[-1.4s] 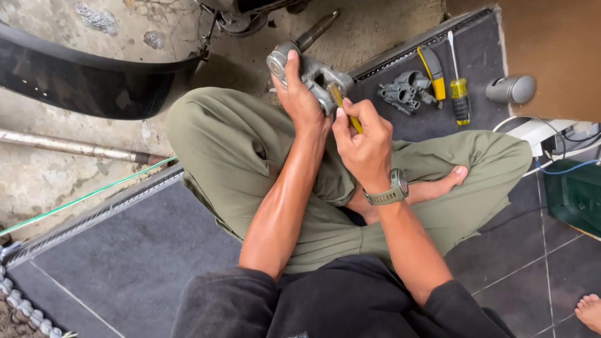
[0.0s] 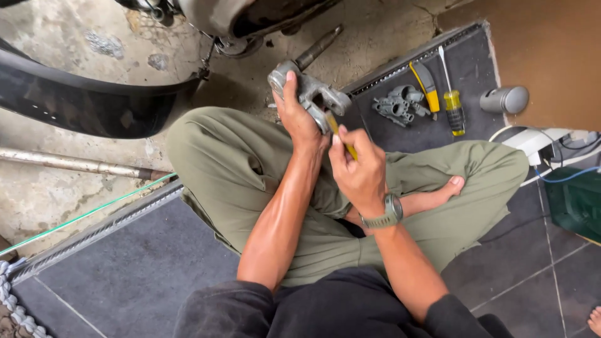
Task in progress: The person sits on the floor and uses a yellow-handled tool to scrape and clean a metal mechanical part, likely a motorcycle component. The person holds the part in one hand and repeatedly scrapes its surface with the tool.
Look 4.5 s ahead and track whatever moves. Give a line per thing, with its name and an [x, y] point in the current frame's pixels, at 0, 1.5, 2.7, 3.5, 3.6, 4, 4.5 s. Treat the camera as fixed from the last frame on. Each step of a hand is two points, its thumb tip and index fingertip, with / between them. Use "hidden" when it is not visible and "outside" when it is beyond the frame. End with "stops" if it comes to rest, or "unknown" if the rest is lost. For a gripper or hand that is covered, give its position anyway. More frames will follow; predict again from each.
small yellow-handled wire brush: [342, 136] [339, 131] [341, 143] [342, 137] [342, 151] [340, 132] [345, 141]
left hand: [289, 75]/[285, 72] [286, 77]/[289, 70] [286, 69]/[272, 57] [290, 72]/[284, 56] [291, 80]/[294, 73] [292, 75]/[290, 60] [300, 74]/[292, 64]
right hand: [340, 138]/[338, 143] [336, 136]/[340, 142] [339, 146]/[339, 151] [338, 140]/[344, 152] [338, 154]/[341, 156] [338, 137]/[342, 140] [344, 145]/[342, 147]

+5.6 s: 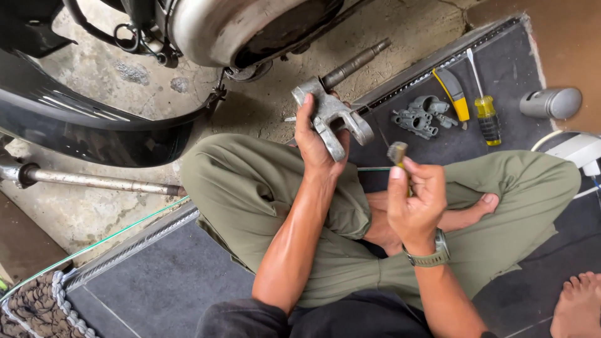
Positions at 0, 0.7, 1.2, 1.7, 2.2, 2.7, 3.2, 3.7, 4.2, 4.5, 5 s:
small yellow-handled wire brush: [403, 171] [352, 165] [358, 178] [360, 168] [361, 164] [359, 171] [358, 178] [360, 180] [357, 174] [356, 176] [359, 169]
left hand: [312, 97]/[318, 96] [308, 99]/[313, 94] [304, 101]/[305, 88] [305, 102]/[307, 89] [303, 99]/[304, 85] [300, 98]/[298, 84] [300, 98]/[298, 82] [304, 100]/[304, 84] [299, 96]/[294, 81] [301, 95]/[295, 80] [306, 96]/[307, 84]
right hand: [401, 169]/[407, 164] [353, 167]/[351, 170] [356, 181]/[356, 184] [357, 172]/[357, 175] [361, 167]/[360, 171] [357, 173]/[356, 178] [356, 178]/[354, 182] [356, 182]/[357, 186] [356, 175]/[356, 183] [355, 180]/[354, 184] [358, 169]/[356, 174]

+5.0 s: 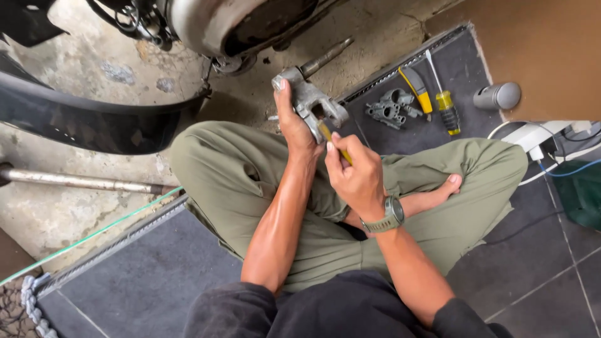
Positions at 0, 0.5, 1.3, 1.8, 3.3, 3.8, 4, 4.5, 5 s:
forked grey metal part with steel shaft: [304, 94] [304, 96] [307, 95] [306, 95] [330, 100] [328, 96] [332, 100] [332, 106] [328, 108]
small yellow-handled wire brush: [335, 144] [334, 145] [387, 136] [381, 140] [364, 141] [379, 139] [386, 137] [381, 142] [372, 140]
left hand: [286, 85]/[287, 77] [284, 86]/[285, 79] [287, 84]/[306, 86] [289, 85]/[306, 88] [308, 86]/[340, 79] [314, 84]/[323, 77] [318, 88]/[322, 81] [315, 88]/[321, 82] [315, 92]/[324, 92]
right hand: [334, 144]/[333, 148] [333, 147]/[331, 151] [385, 138]/[390, 133] [376, 136]/[380, 128] [354, 139]/[354, 137] [379, 141]/[380, 135] [381, 138]/[380, 130] [366, 141]/[367, 144] [367, 140]/[366, 144]

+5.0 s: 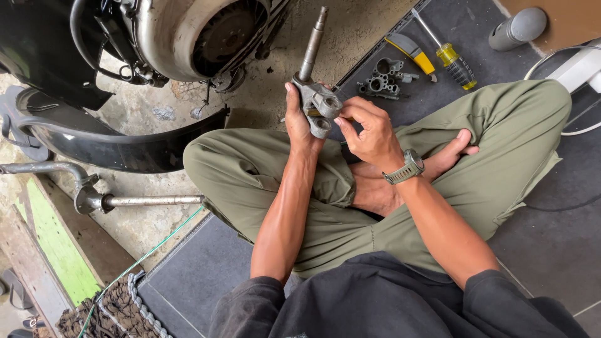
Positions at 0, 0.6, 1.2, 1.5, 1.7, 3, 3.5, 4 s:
small yellow-handled wire brush: [342, 115] [343, 115] [346, 116] [343, 115] [340, 119] [334, 121] stops
left hand: [293, 84]/[305, 81] [288, 84]/[311, 80] [285, 84]/[315, 82] [285, 85]/[314, 83] [286, 85]/[315, 83] [284, 84]/[311, 84] [284, 88]/[312, 87] [276, 91]/[304, 87]
right hand: [336, 116]/[336, 119] [336, 115]/[338, 118] [339, 116]/[338, 116] [338, 117]/[337, 118] [334, 120]/[336, 122] [337, 122]/[339, 127] stops

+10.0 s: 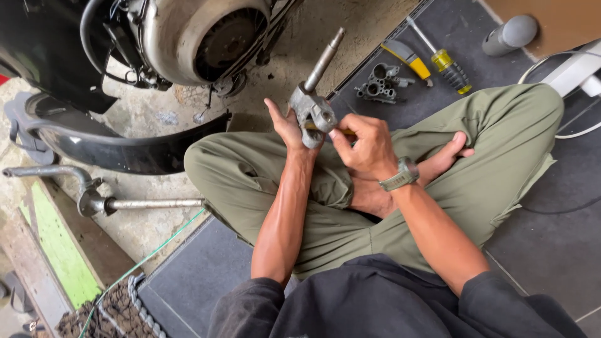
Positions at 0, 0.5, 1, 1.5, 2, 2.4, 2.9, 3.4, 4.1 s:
small yellow-handled wire brush: [334, 131] [327, 130] [340, 131] [332, 129] [329, 128] [332, 127] [324, 125] [328, 125] [316, 117]
left hand: [269, 101]/[310, 92] [270, 100]/[309, 88] [261, 100]/[303, 95] [264, 101]/[302, 91] [268, 100]/[306, 87] [266, 102]/[302, 92] stops
right hand: [331, 130]/[339, 135] [330, 130]/[335, 136] [335, 129]/[340, 132] [332, 127]/[337, 132] [331, 130]/[337, 135] [331, 126]/[337, 130] [326, 127]/[330, 132] [330, 125]/[334, 128] [321, 116]/[326, 122]

